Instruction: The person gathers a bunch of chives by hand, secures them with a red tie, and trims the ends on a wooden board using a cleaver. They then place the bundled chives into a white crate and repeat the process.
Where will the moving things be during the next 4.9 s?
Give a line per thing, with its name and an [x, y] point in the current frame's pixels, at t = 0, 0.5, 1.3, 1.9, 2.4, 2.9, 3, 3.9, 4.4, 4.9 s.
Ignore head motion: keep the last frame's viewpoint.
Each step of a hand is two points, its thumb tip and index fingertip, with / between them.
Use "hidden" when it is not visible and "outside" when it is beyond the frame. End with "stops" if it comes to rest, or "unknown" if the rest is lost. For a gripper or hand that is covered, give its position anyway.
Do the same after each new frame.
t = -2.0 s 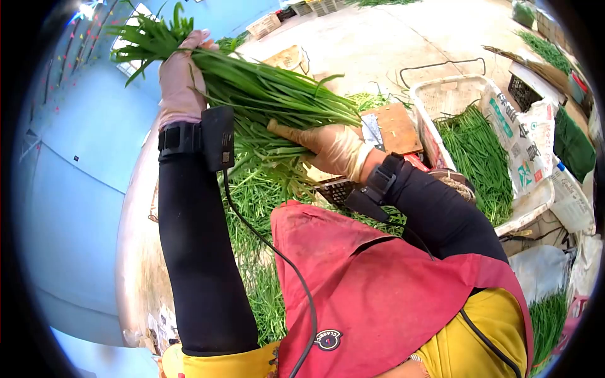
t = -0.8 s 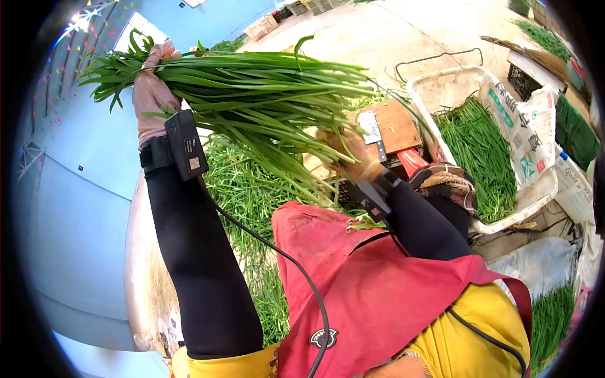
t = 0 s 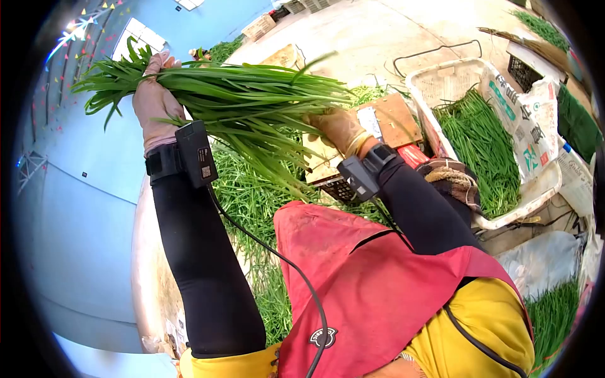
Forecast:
bunch of green chives: [232, 96] [215, 107] [233, 100] [237, 106] [235, 112] [230, 127] [228, 126] [245, 134] [251, 132] [246, 136]
left hand: [159, 51]/[164, 53] [136, 68]/[144, 64] [142, 80]/[154, 73] [150, 79]/[160, 75] [155, 83]/[167, 77] [149, 100]/[160, 94] [148, 103]/[157, 98] [167, 105]/[175, 101] [170, 106]/[180, 102] [167, 112]/[176, 110]
right hand: [304, 114]/[306, 123] [342, 158]/[340, 114] [288, 150]/[277, 140] [325, 162]/[328, 163] [326, 116]/[335, 99] [378, 183]/[381, 181] [367, 187]/[369, 180] [319, 133]/[325, 132] [318, 140]/[313, 136] [366, 182]/[366, 182]

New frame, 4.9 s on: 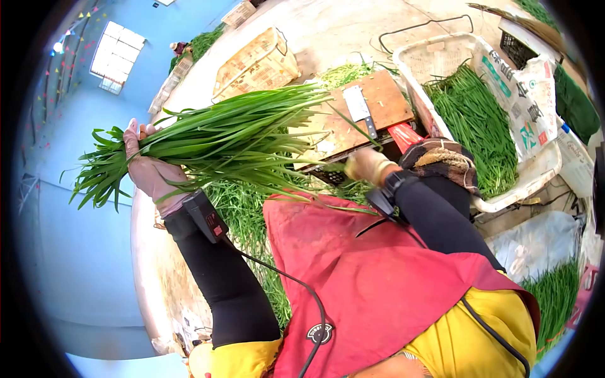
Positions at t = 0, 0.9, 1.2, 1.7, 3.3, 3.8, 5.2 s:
bunch of green chives: [216, 137] [205, 189] [214, 205] [221, 211] [215, 178] [213, 161] [279, 208]
left hand: [128, 127]/[137, 122] [112, 203]/[121, 208] [121, 231]/[127, 231] [126, 232]/[141, 239] [140, 144]/[150, 134] [142, 137]/[150, 132] [222, 212]/[223, 203]
right hand: [355, 169]/[355, 168] [365, 192]/[355, 174] [327, 191]/[313, 178] [299, 185]/[295, 188] [293, 176]/[284, 168] [363, 206]/[359, 196] [329, 188]/[321, 183]

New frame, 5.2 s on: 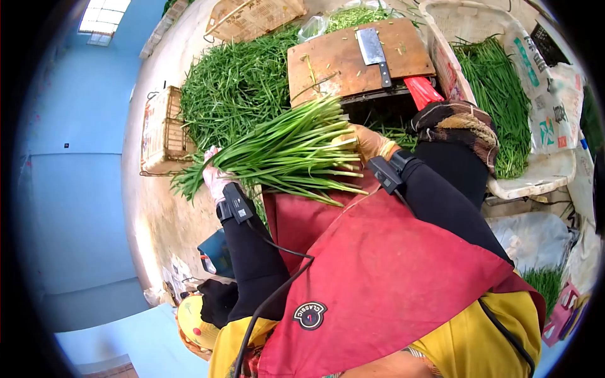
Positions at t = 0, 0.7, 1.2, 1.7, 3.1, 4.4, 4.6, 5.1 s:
bunch of green chives: [272, 151] [276, 155] [279, 159] [276, 162] [273, 163] [267, 165] [270, 166] [272, 164]
left hand: [208, 155]/[209, 145] [222, 169]/[230, 159] [215, 166]/[220, 159] [210, 160]/[217, 156] [208, 169]/[214, 162] [203, 167]/[208, 161] [205, 168]/[209, 161] [207, 168]/[214, 163]
right hand: [335, 134]/[325, 127] [355, 108]/[352, 123] [329, 125]/[315, 131] [312, 154]/[302, 143] [362, 137]/[359, 143] [301, 122]/[312, 120] [339, 112]/[349, 114] [311, 108]/[304, 110]

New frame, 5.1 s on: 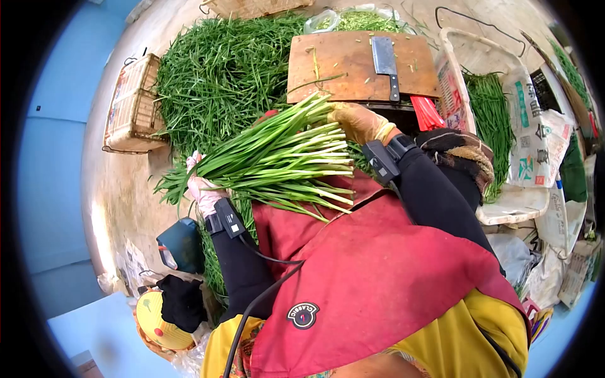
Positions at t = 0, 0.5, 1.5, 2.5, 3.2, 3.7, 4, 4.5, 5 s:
bunch of green chives: [265, 161] [266, 162] [267, 163] [265, 160] [265, 162] [262, 160] [259, 161] [247, 173] [246, 168]
left hand: [188, 156]/[197, 150] [189, 158]/[198, 152] [188, 165]/[196, 158] [197, 173]/[204, 163] [196, 175]/[204, 162] [197, 171]/[197, 169] [191, 171]/[196, 167] [183, 172]/[180, 158] [182, 172]/[180, 157]
right hand: [329, 108]/[317, 108] [338, 142]/[329, 139] [321, 140]/[318, 134] [336, 130]/[335, 130] [381, 143]/[366, 134] [383, 140]/[372, 135] [481, 66]/[465, 60] [298, 148]/[279, 140] [306, 137]/[289, 125]

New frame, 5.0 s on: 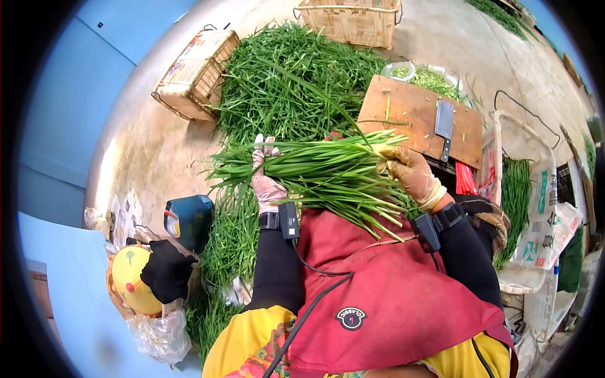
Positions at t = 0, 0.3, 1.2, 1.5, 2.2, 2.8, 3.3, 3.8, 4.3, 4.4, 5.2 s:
bunch of green chives: [317, 170] [317, 169] [325, 166] [322, 168] [321, 168] [321, 170] [322, 168] [323, 169] [324, 170] [322, 169] [411, 134]
left hand: [257, 147]/[257, 133] [261, 149]/[256, 130] [260, 152]/[267, 148] [258, 155]/[264, 153] [257, 158]/[266, 155] [258, 159]/[268, 156] [259, 156]/[271, 153] [264, 153]/[275, 153] [264, 150]/[274, 147] [262, 145]/[275, 143] [373, 108]/[368, 91]
right hand: [387, 163]/[376, 149] [385, 164]/[374, 152] [400, 61]/[394, 42] [424, 166]/[419, 173] [431, 209]/[434, 207] [406, 210]/[408, 207] [404, 167]/[399, 159] [414, 163]/[410, 164] [399, 161]/[392, 159] [416, 173]/[410, 172] [452, 195]/[410, 172]

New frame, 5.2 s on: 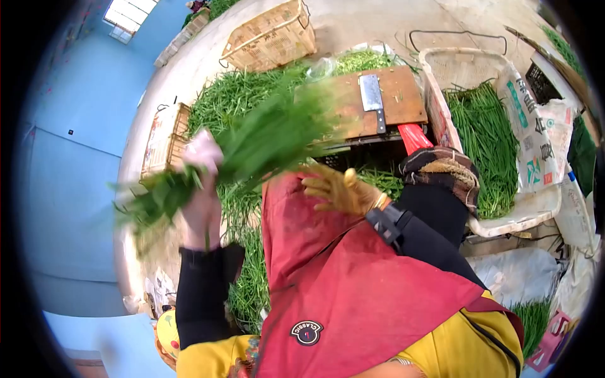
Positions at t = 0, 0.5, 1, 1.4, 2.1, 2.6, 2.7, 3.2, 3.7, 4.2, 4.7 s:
bunch of green chives: [251, 151] [295, 220] [298, 214] [301, 203] [326, 206] [325, 208] [327, 207] [323, 204] [316, 200] [319, 203] [323, 202]
left hand: [197, 160]/[200, 147] [259, 298]/[279, 281] [276, 210]/[271, 177] [291, 221]/[300, 183] [297, 199]/[310, 201] [303, 202]/[322, 201] [305, 204]/[322, 201] [309, 207]/[329, 196] [305, 212]/[319, 192] [302, 212]/[321, 198] [295, 210]/[320, 198]
right hand: [347, 171]/[309, 169] [344, 161]/[326, 169] [337, 145]/[318, 150] [324, 147]/[309, 138] [354, 140]/[352, 133] [348, 170]/[347, 164] [361, 149]/[362, 147] [332, 176]/[335, 171] [385, 182]/[381, 160] [346, 162]/[350, 159] [353, 168]/[351, 165]

